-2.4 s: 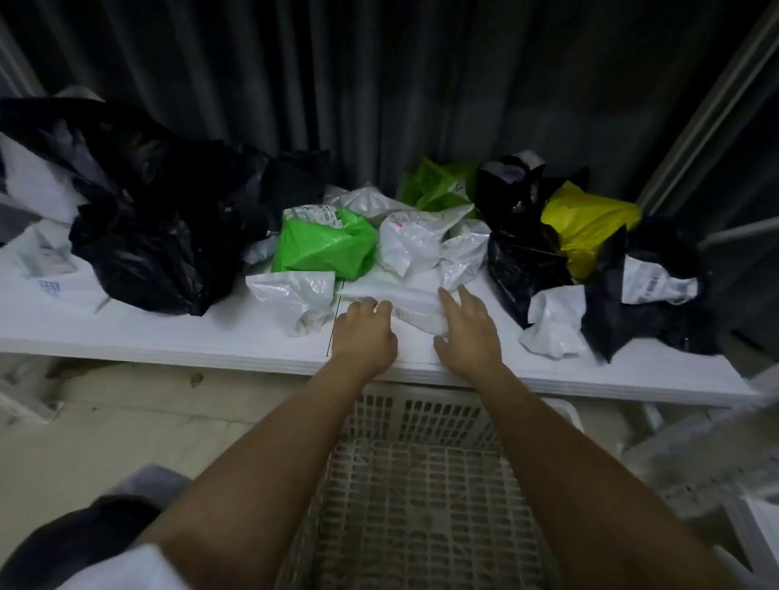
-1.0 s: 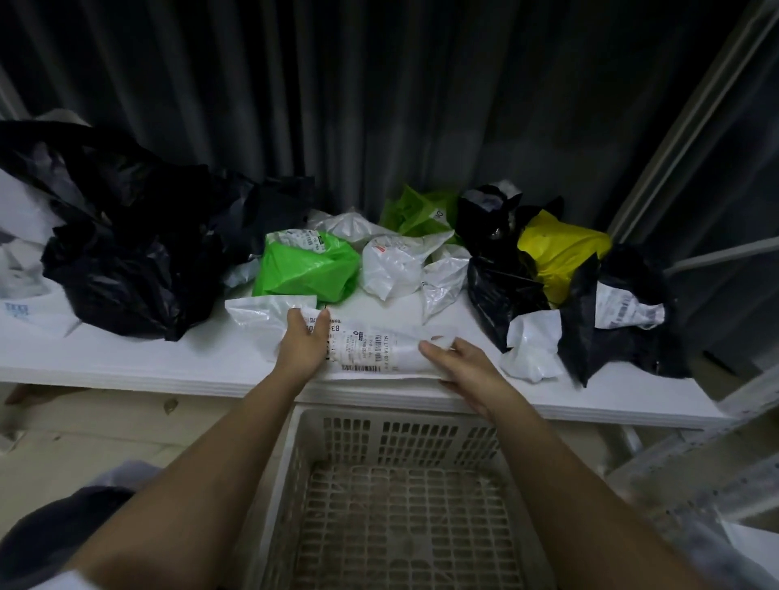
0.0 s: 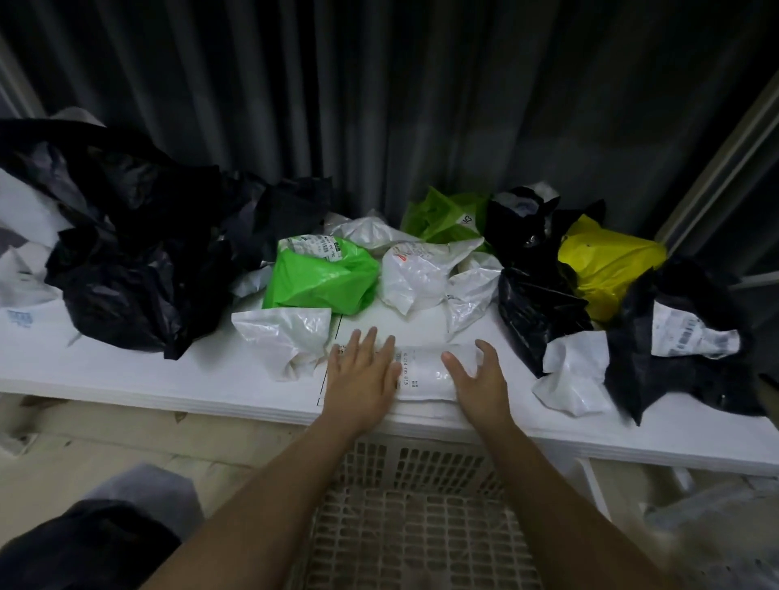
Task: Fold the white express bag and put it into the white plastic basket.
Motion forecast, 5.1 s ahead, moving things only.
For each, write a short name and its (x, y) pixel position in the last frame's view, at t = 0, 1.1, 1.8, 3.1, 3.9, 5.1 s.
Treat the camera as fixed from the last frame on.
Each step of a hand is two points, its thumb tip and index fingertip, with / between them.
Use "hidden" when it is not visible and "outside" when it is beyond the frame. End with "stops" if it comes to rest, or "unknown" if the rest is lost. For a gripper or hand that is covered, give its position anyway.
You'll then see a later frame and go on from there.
white express bag with barcode label: (414, 371) (404, 359) (415, 361) (403, 351) (395, 349) (422, 364)
left hand: (396, 362)/(391, 331) (399, 366)/(390, 334) (402, 369)/(404, 342) (380, 346)/(380, 321) (410, 368)/(402, 353) (462, 392)/(436, 343)
right hand: (448, 352)/(474, 340) (408, 384)/(408, 363) (424, 374)/(416, 348) (424, 401)/(420, 396) (418, 361)/(421, 339) (535, 376)/(602, 353)

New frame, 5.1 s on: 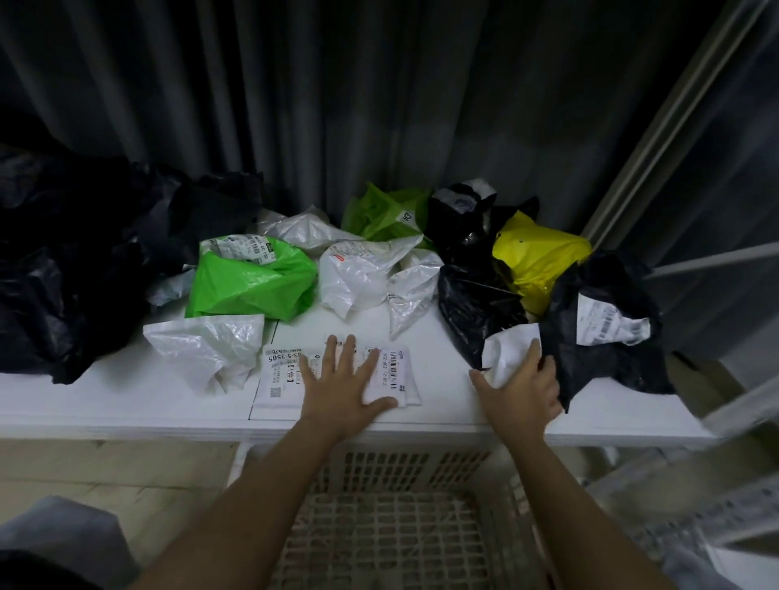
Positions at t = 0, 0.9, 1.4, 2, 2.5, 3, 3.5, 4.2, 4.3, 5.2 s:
white express bag with barcode label: (341, 377) (419, 363) stops
white express bag marked 2005: (510, 354) (423, 334) (351, 337) (315, 341) (372, 351) (369, 345) (317, 349) (319, 368) (316, 371) (308, 366)
left hand: (399, 396)/(377, 345) (385, 303)/(393, 313) (324, 317)/(323, 307) (266, 329)/(276, 327) (355, 339)/(363, 317) (354, 334)/(344, 314) (284, 334)/(278, 328) (286, 357)/(293, 346) (281, 359)/(294, 347) (288, 348)/(288, 327)
right hand: (474, 373)/(535, 346) (416, 376)/(450, 310) (348, 375)/(378, 299) (374, 359)/(369, 344) (393, 373)/(395, 368) (400, 390)/(396, 379) (357, 375)/(391, 322) (356, 345)/(360, 333) (342, 346)/(338, 347) (334, 332)/(337, 353)

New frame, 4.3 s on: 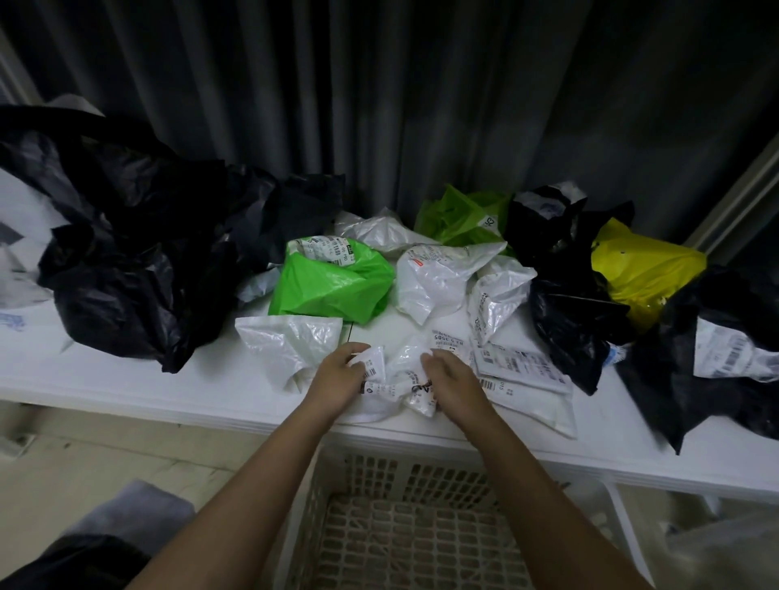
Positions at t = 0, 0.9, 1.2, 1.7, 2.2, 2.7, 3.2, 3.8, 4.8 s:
white express bag marked 2005: (394, 380) (386, 373) (379, 364) (366, 359) (370, 366) (376, 370) (381, 376) (376, 374) (376, 371)
left hand: (360, 364)/(373, 352) (371, 354)/(368, 332) (369, 355)/(366, 331) (359, 364)/(355, 330) (358, 360)/(355, 330) (358, 359)/(356, 332) (370, 367)/(366, 341) (370, 377)/(370, 355) (373, 373)/(374, 337)
right hand: (424, 356)/(417, 356) (412, 340)/(414, 362) (387, 361)/(390, 342) (374, 369)/(375, 333) (374, 370)/(380, 336) (420, 405)/(412, 398) (392, 361)/(396, 342) (384, 375)/(386, 352) (379, 373)/(383, 351)

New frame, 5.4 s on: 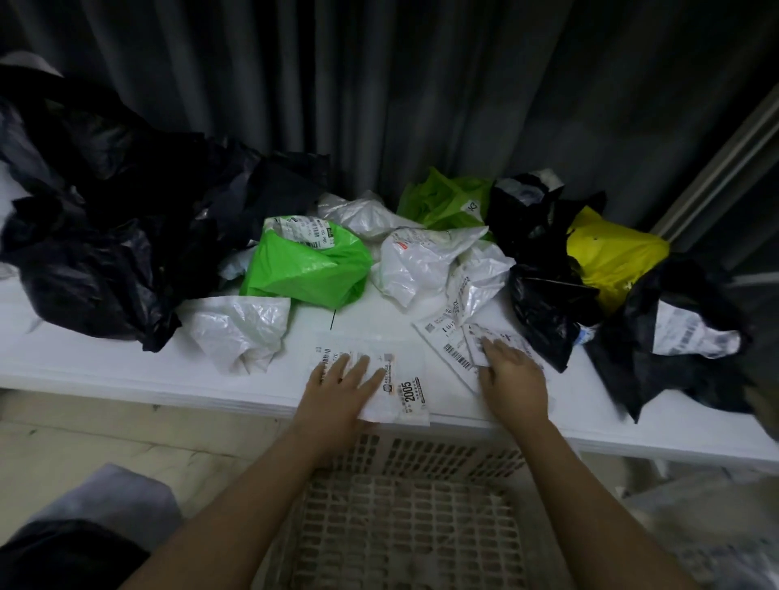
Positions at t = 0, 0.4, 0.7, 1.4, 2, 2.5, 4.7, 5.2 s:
white express bag with barcode label: (481, 353) (493, 360) (490, 370) (482, 386) (469, 392) (461, 378) (378, 471) (356, 489)
white express bag marked 2005: (371, 382) (384, 328) (435, 313) (476, 361) (462, 365) (453, 365) (362, 550) (345, 560)
left hand: (371, 414)/(383, 360) (357, 371)/(381, 337) (405, 349)/(432, 310) (492, 404)/(483, 356) (451, 360)/(428, 321) (473, 370)/(458, 343) (341, 534)/(332, 522) unknown
right hand: (486, 376)/(484, 356) (445, 401)/(468, 372) (482, 413)/(465, 349) (540, 363)/(537, 349) (491, 372)/(512, 346) (477, 372)/(471, 353) (369, 560)/(370, 542) (353, 549)/(374, 541)

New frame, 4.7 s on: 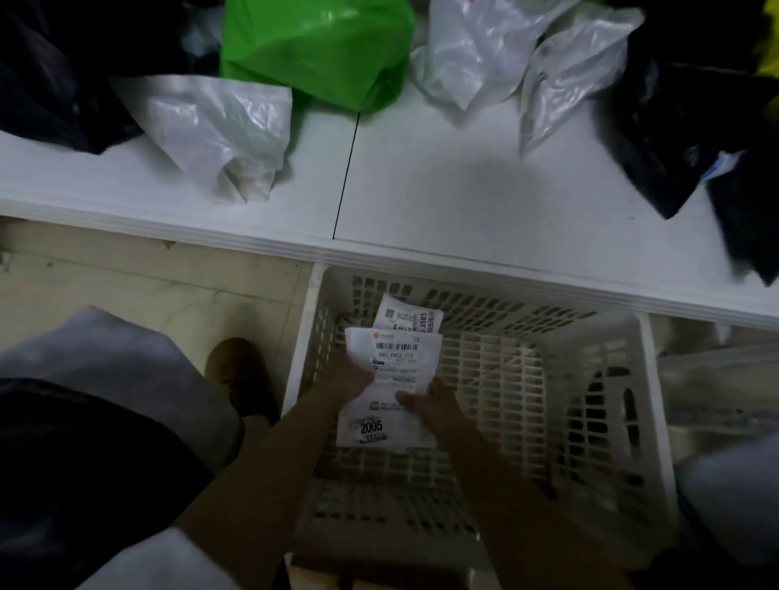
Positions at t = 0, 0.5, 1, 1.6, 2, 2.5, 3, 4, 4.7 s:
white express bag with barcode label: (408, 320) (382, 334) (370, 432) (358, 442) stops
white express bag marked 2005: (389, 387) (372, 391) (379, 375) (366, 374) stops
small glossy white express bag: (217, 131) (217, 131) (217, 131) (217, 131) (230, 125) (325, 139) (535, 146) (471, 191) (444, 200)
right hand: (397, 399)/(399, 384) (381, 384)/(400, 378) (420, 381)/(422, 347) (419, 322)/(404, 322) (342, 186)/(326, 185) (376, 219)/(365, 202) (618, 157)/(587, 143) (502, 216)/(496, 145) (464, 210)/(468, 145)

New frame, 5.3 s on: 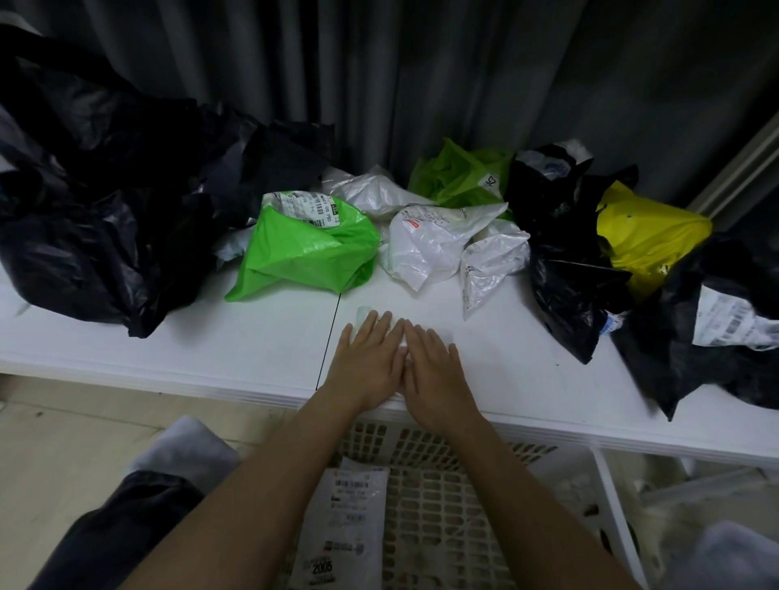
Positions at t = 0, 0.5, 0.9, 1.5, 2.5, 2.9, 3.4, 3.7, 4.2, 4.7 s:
small glossy white express bag: (403, 353) (401, 357) (399, 357) (399, 357) (397, 362) (397, 363) (398, 362) (397, 364) (392, 375) (391, 362)
left hand: (402, 345)/(402, 314) (396, 355)/(396, 318) (393, 359)/(392, 320) (395, 346)/(390, 312) (397, 363)/(396, 324) (397, 364)/(398, 323) (398, 368)/(393, 343) (400, 361)/(393, 321) (395, 378)/(369, 341) (394, 368)/(376, 321)
right hand: (407, 357)/(407, 322) (407, 368)/(405, 328) (402, 365)/(405, 329) (406, 354)/(405, 322) (402, 363)/(402, 326) (402, 364)/(403, 327) (402, 364)/(406, 342) (399, 363)/(404, 330) (404, 390)/(404, 367) (396, 367)/(401, 336)

